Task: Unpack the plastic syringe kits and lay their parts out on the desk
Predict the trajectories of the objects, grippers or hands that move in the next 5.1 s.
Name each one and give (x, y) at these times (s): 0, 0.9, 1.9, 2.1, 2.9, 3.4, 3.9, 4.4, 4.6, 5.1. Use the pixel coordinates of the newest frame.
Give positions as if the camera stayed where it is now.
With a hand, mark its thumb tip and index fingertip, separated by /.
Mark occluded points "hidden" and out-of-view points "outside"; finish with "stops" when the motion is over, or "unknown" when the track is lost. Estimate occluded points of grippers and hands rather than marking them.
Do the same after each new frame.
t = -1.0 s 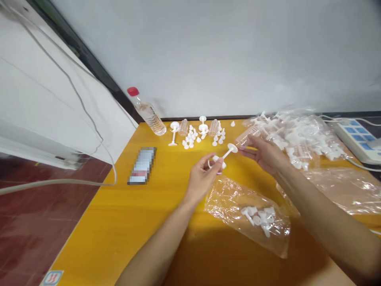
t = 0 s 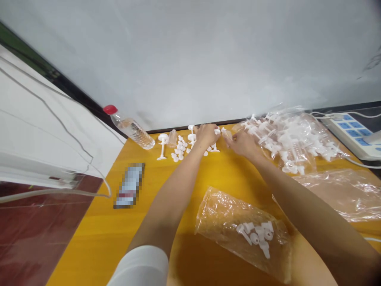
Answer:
clear plastic kit bag: (244, 231) (244, 231) (244, 231) (244, 231) (244, 231) (244, 231) (244, 231) (239, 228) (237, 232) (231, 227)
left hand: (218, 134)/(217, 130) (199, 133)/(197, 129) (202, 170)/(203, 164) (201, 173)/(202, 167) (200, 179)/(200, 173) (198, 199)/(199, 190) (194, 203)/(194, 196) (196, 214)/(196, 211) (199, 222)/(201, 222) (207, 232)/(207, 226)

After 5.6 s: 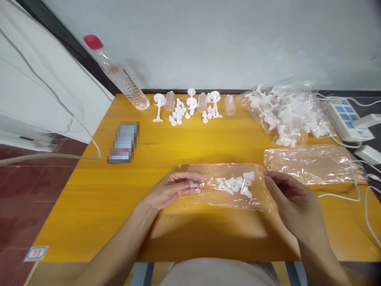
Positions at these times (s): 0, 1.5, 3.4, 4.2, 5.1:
clear plastic kit bag: (229, 186) (286, 161) stops
white nozzle tip: hidden (218, 155) (218, 155) (218, 155) (232, 118)
white nozzle tip: hidden (231, 154) (237, 109) (237, 111) hidden
white nozzle tip: hidden (209, 181) hidden (238, 103) hidden
left hand: (196, 184)/(202, 178) (203, 185)/(216, 173) unknown
right hand: (264, 180)/(263, 177) (269, 162)/(265, 152) (239, 113)/(236, 115) (239, 121)/(240, 122) unknown

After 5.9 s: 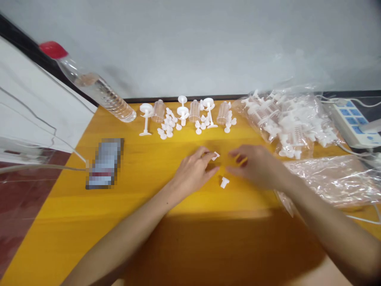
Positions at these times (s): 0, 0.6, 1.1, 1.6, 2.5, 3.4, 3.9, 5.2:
clear plastic kit bag: hidden hidden hidden (268, 121) (273, 124) (223, 196) (221, 202) (225, 206)
white syringe plunger with cap: hidden hidden hidden hidden hidden (215, 185) (207, 198) (80, 215)
clear syringe barrel: hidden hidden hidden hidden hidden (221, 198) (223, 206) (147, 196)
white nozzle tip: (224, 183) (242, 127) hidden hidden hidden hidden hidden hidden
left hand: (214, 167)/(216, 158) (229, 131)/(232, 133) (235, 128)/(238, 132) (252, 127)/(260, 119) (265, 131)/(273, 120) (234, 246)/(235, 229) (190, 183)/(191, 180) (36, 224)/(49, 213)
right hand: (228, 163)/(228, 157) (243, 128)/(242, 126) (248, 129)/(244, 125) (267, 130)/(270, 126) (284, 136)/(286, 123) (239, 214)/(241, 202) (232, 217)/(228, 195) (236, 222)/(234, 192)

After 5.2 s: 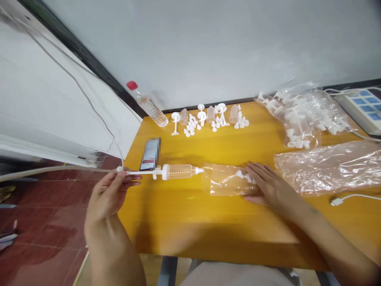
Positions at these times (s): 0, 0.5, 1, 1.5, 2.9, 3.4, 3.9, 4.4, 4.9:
white syringe plunger with cap: (148, 172) (207, 158) (198, 161) (193, 159) (169, 159) (157, 147) stops
clear syringe barrel: (180, 171) (234, 155) (223, 162) (218, 159) (221, 159) (215, 170) (213, 164) (178, 152) (179, 154)
white nozzle tip: (199, 170) hidden hidden hidden (234, 150) (226, 158) (227, 153) (205, 144) (188, 147)
left hand: (130, 172)/(131, 172) (203, 159)/(204, 152) (211, 160)/(214, 171) (205, 160)/(208, 167) (172, 168)/(164, 161) (212, 172)/(215, 166) (211, 174)/(211, 161) (182, 158)/(173, 156) (186, 160)/(171, 154)
right hand: (246, 192)/(244, 168) (245, 135)/(253, 160) (239, 146)/(251, 164) (234, 149)/(243, 162) (237, 150)/(241, 166) (228, 155)/(238, 171) (231, 151)/(243, 167) (208, 147)/(213, 149) (193, 147)/(192, 148)

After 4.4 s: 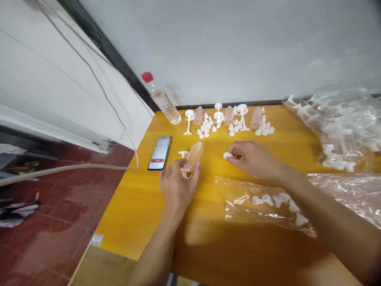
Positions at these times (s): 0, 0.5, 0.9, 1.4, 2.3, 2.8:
clear plastic kit bag: (265, 204) (265, 204) (265, 204) (265, 204) (259, 207) (253, 202)
white nozzle tip: (227, 156) (204, 152) (200, 152) (199, 151) (207, 148) (207, 148)
left hand: (196, 165)/(186, 162) (198, 166)/(183, 157) (199, 172)/(189, 154) (193, 171)/(190, 154) (232, 200)/(229, 204) (206, 183)/(207, 185)
right hand: (228, 157)/(232, 159) (207, 152)/(206, 152) (205, 153)/(203, 156) (203, 152)/(203, 154) (278, 219)/(275, 205) unknown

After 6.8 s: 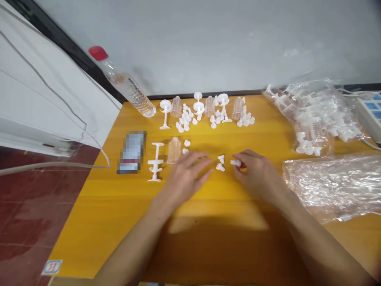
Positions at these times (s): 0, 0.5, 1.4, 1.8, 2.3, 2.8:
white nozzle tip: (221, 158) (191, 161) hidden hidden (189, 155) (189, 155)
white nozzle tip: (236, 163) (201, 153) (196, 151) stops
white nozzle tip: (255, 177) (255, 177) (242, 178) (222, 171) (213, 169) (203, 168)
white nozzle tip: (262, 174) (262, 174) hidden hidden (229, 167) (216, 168)
left hand: (207, 166)/(211, 161) (191, 165)/(193, 158) (207, 155)/(207, 155) (197, 152)/(196, 148) (212, 172)/(214, 168) (201, 170)/(204, 168)
right hand: (237, 166)/(232, 167) (202, 154)/(200, 156) (251, 178)/(245, 179) (230, 173)/(224, 172) (229, 174)/(223, 173) (216, 172)/(212, 166)

